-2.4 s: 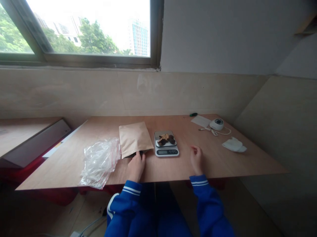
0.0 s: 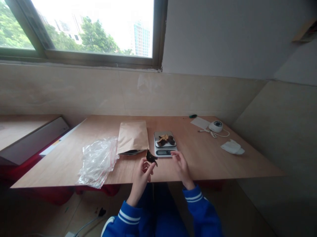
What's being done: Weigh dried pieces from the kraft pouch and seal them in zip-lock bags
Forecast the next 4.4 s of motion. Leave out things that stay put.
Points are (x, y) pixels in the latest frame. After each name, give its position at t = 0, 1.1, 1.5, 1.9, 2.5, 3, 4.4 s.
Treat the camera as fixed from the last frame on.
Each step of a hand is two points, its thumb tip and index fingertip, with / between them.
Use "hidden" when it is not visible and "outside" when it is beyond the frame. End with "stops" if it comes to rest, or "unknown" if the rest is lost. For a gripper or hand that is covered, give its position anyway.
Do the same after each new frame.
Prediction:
dark chunky dried piece: (161, 144) (161, 144) (161, 144) (161, 144) (161, 144) (162, 142) (188, 147)
dark curved dried piece: (151, 157) (168, 135) (170, 136) (170, 136) (170, 136) hidden hidden
left hand: (154, 163)/(151, 162) (146, 158)/(147, 160) (146, 159)/(148, 161) (147, 160)/(148, 161) (147, 161)/(148, 162) (147, 160)/(149, 162) (144, 158)/(145, 159)
right hand: (175, 155)/(172, 152) (171, 131)/(169, 133) (187, 136)/(182, 138) (183, 138)/(180, 140) (181, 138)/(178, 138) (162, 142)/(160, 141) (193, 148)/(191, 146)

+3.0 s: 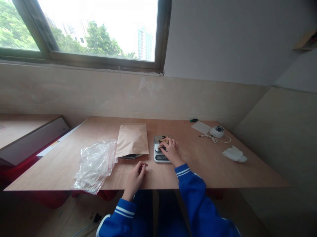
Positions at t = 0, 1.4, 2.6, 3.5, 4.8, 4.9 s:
dark chunky dried piece: (162, 147) (188, 153) stops
clear zip-lock bag: hidden hidden (154, 146) (156, 156) (152, 156) (152, 156)
left hand: (145, 166)/(147, 167) (142, 163)/(144, 164) (152, 165)/(150, 170) (148, 156)/(147, 155) stops
right hand: (161, 147)/(160, 145) (193, 154)/(191, 151) (167, 163)/(164, 158) (169, 147)/(167, 147) (162, 144)/(162, 135) (162, 147)/(162, 137)

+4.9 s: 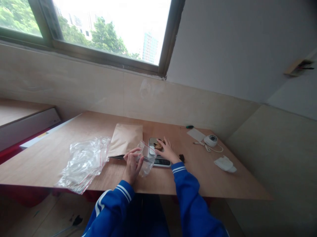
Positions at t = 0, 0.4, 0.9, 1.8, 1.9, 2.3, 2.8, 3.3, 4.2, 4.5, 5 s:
bunch of tan and dark dried pieces: (159, 145) (162, 145) (161, 141) (146, 162) (145, 166) (147, 164) (151, 164) (153, 168) (157, 169) stops
clear zip-lock bag: (146, 158) (146, 158) (146, 159) (144, 161) (143, 160) (146, 158) (151, 160) (154, 164) (159, 166) stops
left hand: (142, 157)/(140, 157) (142, 156)/(140, 156) (142, 156)/(141, 156) (140, 158)/(138, 156) (139, 158)/(137, 157) (140, 160)/(137, 157) (139, 154)/(136, 148) (143, 155)/(140, 150) (148, 156)/(147, 158) stops
right hand: (156, 150)/(157, 140) (159, 150)/(159, 143) (166, 144)/(164, 139) (147, 152)/(143, 154) (150, 151)/(146, 150) (148, 160)/(154, 149) (166, 155)/(160, 155) (168, 160)/(165, 161) (175, 160)/(172, 159) (176, 160)/(172, 160) (175, 161)/(172, 161)

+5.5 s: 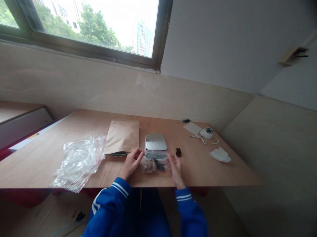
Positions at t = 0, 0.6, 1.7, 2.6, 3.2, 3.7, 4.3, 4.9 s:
right hand: (169, 155)/(167, 154) (168, 156)/(167, 154) (166, 158)/(165, 156) stops

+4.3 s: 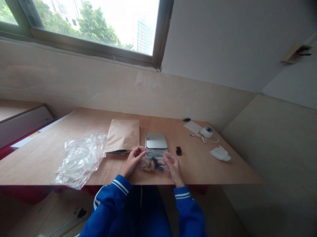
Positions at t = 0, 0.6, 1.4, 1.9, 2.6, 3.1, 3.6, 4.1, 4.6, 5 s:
right hand: (164, 157)/(164, 155) (164, 157)/(164, 157) (159, 156)/(158, 155) (159, 155)/(157, 154) (159, 156)/(159, 155) (159, 156)/(158, 156) (158, 156)/(159, 156) (158, 157)/(157, 155) (156, 157)/(156, 157) (156, 157)/(156, 159)

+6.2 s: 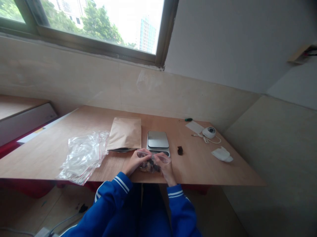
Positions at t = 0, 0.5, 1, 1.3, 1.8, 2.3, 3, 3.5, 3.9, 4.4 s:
bunch of tan and dark dried pieces: (150, 166) (149, 166) (149, 165) (149, 165) (149, 165) (176, 146) (182, 143) stops
dark chunky dried piece: (180, 150) (180, 150) (180, 150) (180, 150) (180, 150) (179, 150) (178, 150) (158, 137) stops
clear zip-lock bag: (151, 163) (151, 162) (150, 162) (150, 162) (149, 163) (175, 141) (184, 143) stops
left hand: (152, 156)/(151, 156) (151, 156)/(151, 156) (151, 154)/(152, 155) (150, 152)/(151, 155) (141, 146)/(140, 158) (135, 145)/(149, 153) (135, 145)/(147, 155) (133, 145)/(144, 153) (136, 146)/(142, 153) (127, 154)/(126, 150)
right hand: (155, 156)/(155, 157) (153, 156)/(153, 156) (157, 154)/(154, 155) (158, 154)/(155, 157) (162, 154)/(153, 156) (183, 138)/(185, 138) (177, 150)/(176, 148) (162, 137)/(165, 129) (179, 146)/(180, 140) (179, 148)/(179, 143)

